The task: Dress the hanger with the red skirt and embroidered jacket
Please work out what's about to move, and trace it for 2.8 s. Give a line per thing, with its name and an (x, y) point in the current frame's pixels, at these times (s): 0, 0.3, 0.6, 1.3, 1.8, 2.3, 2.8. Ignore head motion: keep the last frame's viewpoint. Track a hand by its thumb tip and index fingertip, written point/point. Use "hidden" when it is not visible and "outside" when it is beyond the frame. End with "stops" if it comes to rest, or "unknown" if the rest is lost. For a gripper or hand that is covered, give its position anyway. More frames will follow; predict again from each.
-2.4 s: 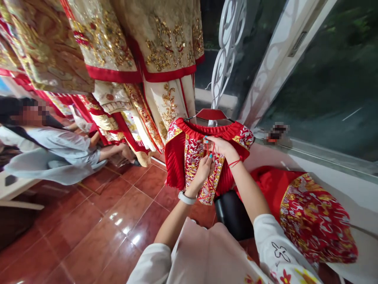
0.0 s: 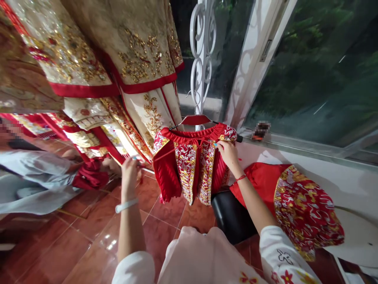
left hand: (136, 156)/(134, 156) (182, 151)/(178, 145) (193, 144)/(191, 146) (192, 153)/(196, 150) (194, 142)/(197, 136) (197, 143)/(197, 142) (184, 140)/(184, 142)
right hand: (216, 143)/(214, 147) (214, 144)/(213, 149) (212, 145)/(212, 148) (216, 147)/(212, 147) (194, 141)/(194, 144) (195, 144)/(193, 146) (210, 134)/(208, 140)

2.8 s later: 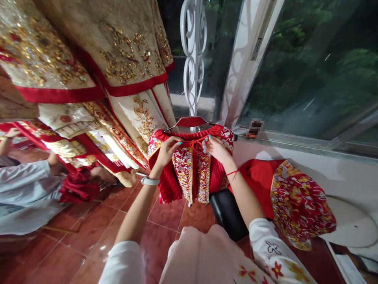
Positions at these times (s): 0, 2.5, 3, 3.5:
red embroidered jacket: (288, 199) (246, 213) (203, 207) (109, 223)
right hand: (208, 136)/(205, 142) (265, 200)/(252, 198) (244, 191)/(235, 181) (214, 133)/(210, 124)

